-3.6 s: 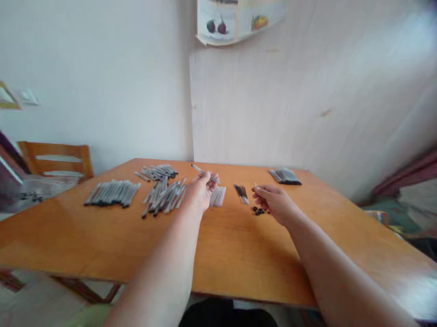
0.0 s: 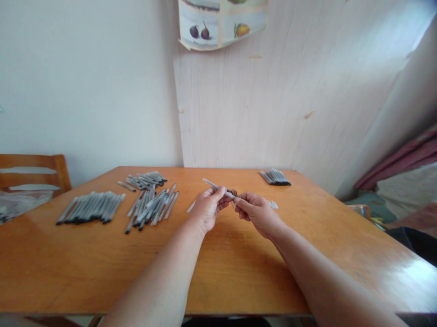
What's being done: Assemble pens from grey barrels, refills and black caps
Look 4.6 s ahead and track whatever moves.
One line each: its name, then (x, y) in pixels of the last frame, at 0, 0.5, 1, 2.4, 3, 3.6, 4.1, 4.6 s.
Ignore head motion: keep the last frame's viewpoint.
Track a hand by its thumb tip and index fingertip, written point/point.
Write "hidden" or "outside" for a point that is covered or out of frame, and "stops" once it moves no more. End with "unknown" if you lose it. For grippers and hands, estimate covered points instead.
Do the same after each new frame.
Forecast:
grey pen barrel: (218, 188) (218, 189) (218, 189) (213, 192) (210, 191) (213, 192) (186, 185) hidden
thin black ink refill: hidden hidden hidden hidden hidden hidden (228, 194) (242, 193)
small black pen cap: (234, 198) (234, 199) (235, 199) (237, 201) (254, 209) hidden hidden hidden
left hand: (225, 188)/(225, 192) (225, 188)/(224, 192) (225, 190)/(224, 193) (218, 188)/(219, 193) (216, 188)/(217, 192) (219, 189)/(220, 194) (195, 182)/(196, 186) unknown
right hand: (236, 200)/(239, 205) (236, 200)/(239, 204) (239, 196)/(237, 207) (238, 204)/(240, 205) (256, 209)/(256, 210) (237, 203)/(239, 208) (245, 200)/(246, 205) (250, 199)/(252, 204)

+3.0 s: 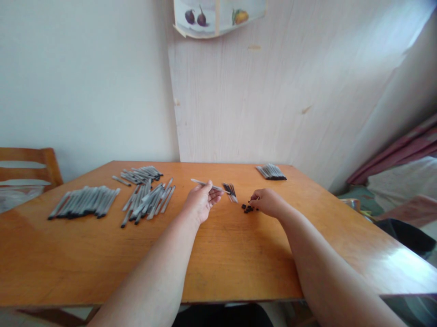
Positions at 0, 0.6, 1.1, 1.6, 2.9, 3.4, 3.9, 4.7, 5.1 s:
grey pen barrel: (207, 185) (210, 186) (182, 179) hidden (191, 193) stops
thin black ink refill: hidden hidden (224, 188) (238, 187) (236, 193) (237, 193) hidden hidden hidden
left hand: (212, 182)/(214, 186) (216, 183)/(217, 188) (191, 176)/(192, 180) unknown
right hand: (252, 203)/(252, 204) (234, 196)/(235, 202) (241, 194)/(242, 199) (246, 193)/(248, 198) (238, 195)/(240, 200) stops

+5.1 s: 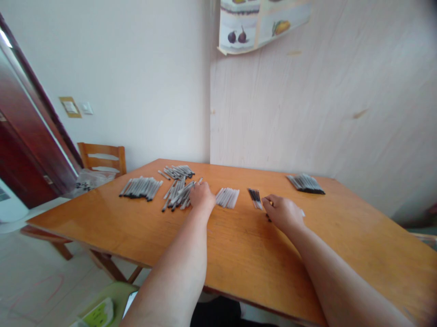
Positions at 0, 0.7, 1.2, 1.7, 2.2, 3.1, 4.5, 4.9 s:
grey pen barrel: hidden (197, 185) (214, 185) (243, 184) (245, 188) (238, 184) (228, 176) (239, 186)
small black pen cap: hidden hidden (220, 177) (246, 166) (242, 168) (228, 171) (226, 166) (250, 186)
clear pen cap: hidden hidden hidden (240, 201) (248, 206) (249, 199) (290, 206) hidden
left hand: (207, 192)/(208, 188) (206, 194)/(206, 189) (213, 191)/(213, 185) (242, 188)/(240, 180) (246, 186)/(248, 187) (243, 183)/(242, 186) (234, 181)/(233, 180) (239, 189)/(240, 184)
right hand: (265, 200)/(266, 205) (266, 199)/(266, 204) (269, 195)/(267, 202) (245, 202)/(242, 209) (247, 204)/(247, 210) (250, 201)/(251, 208) (293, 205)/(294, 211) (281, 191)/(279, 197)

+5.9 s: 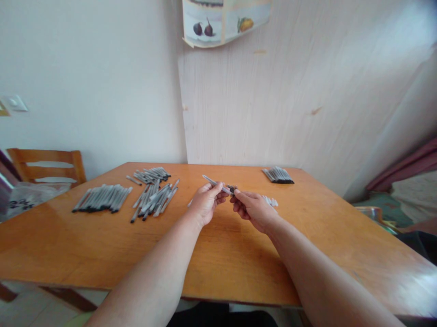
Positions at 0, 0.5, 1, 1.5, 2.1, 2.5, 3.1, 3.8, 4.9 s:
small black pen cap: (233, 193) (233, 195) (232, 196) (233, 196) (232, 198) (234, 199) (251, 206) hidden hidden
right hand: (236, 192)/(234, 203) (234, 195)/(236, 203) (232, 196)/(236, 201) (235, 193)/(235, 202) (233, 199)/(236, 202) (235, 201)/(236, 202) (253, 205)/(253, 206) (254, 199)/(253, 201) (234, 199)/(234, 201)

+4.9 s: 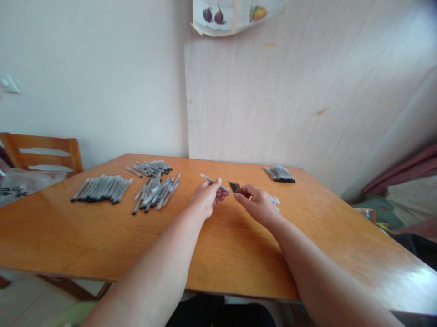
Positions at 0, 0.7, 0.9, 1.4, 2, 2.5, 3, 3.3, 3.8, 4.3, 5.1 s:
grey pen barrel: (215, 183) (189, 176) (188, 176) (192, 176) (195, 179) (203, 184) (205, 187) (206, 187) (197, 193) stops
thin black ink refill: hidden (233, 185) (241, 184) (242, 190) (243, 191) (246, 192) (245, 192) (246, 192) (245, 192) (241, 191) (239, 192)
left hand: (221, 179)/(221, 185) (194, 170)/(196, 176) (193, 173)/(195, 179) (195, 182)/(197, 185) (195, 184)/(197, 186) (202, 190)/(200, 190) (205, 191)/(202, 189) (207, 190)/(202, 189) (200, 184)/(200, 185) (204, 184)/(204, 185) (208, 185)/(209, 184)
right hand: (238, 195)/(238, 197) (249, 192)/(250, 197) (252, 190)/(254, 195) (248, 192)/(251, 196) (244, 193)/(248, 199) (253, 188)/(254, 193) (254, 186)/(255, 193) (256, 187)/(256, 191) (254, 191)/(252, 187) (247, 195)/(244, 190) (263, 185)/(260, 182)

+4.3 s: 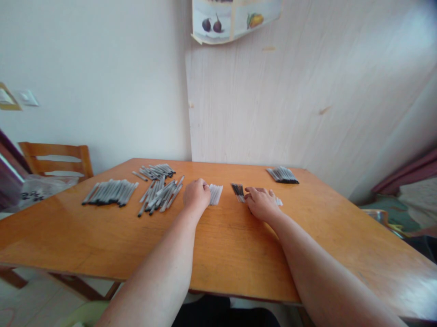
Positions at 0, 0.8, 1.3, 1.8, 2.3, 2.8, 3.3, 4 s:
grey pen barrel: hidden hidden hidden hidden hidden (159, 185) (194, 171) (248, 176)
left hand: (206, 186)/(206, 187) (210, 187)/(211, 186) (208, 187)/(208, 186) (168, 187)/(167, 186) (160, 194)/(160, 192) (158, 194)/(158, 190) (186, 179)/(185, 175) (244, 179)/(242, 184)
right hand: (249, 197)/(246, 192) (264, 187)/(261, 183) (261, 187)/(257, 183) (258, 188)/(257, 183) (256, 188)/(256, 186) (255, 189)/(255, 188) (250, 188)/(248, 185) (240, 190)/(240, 196)

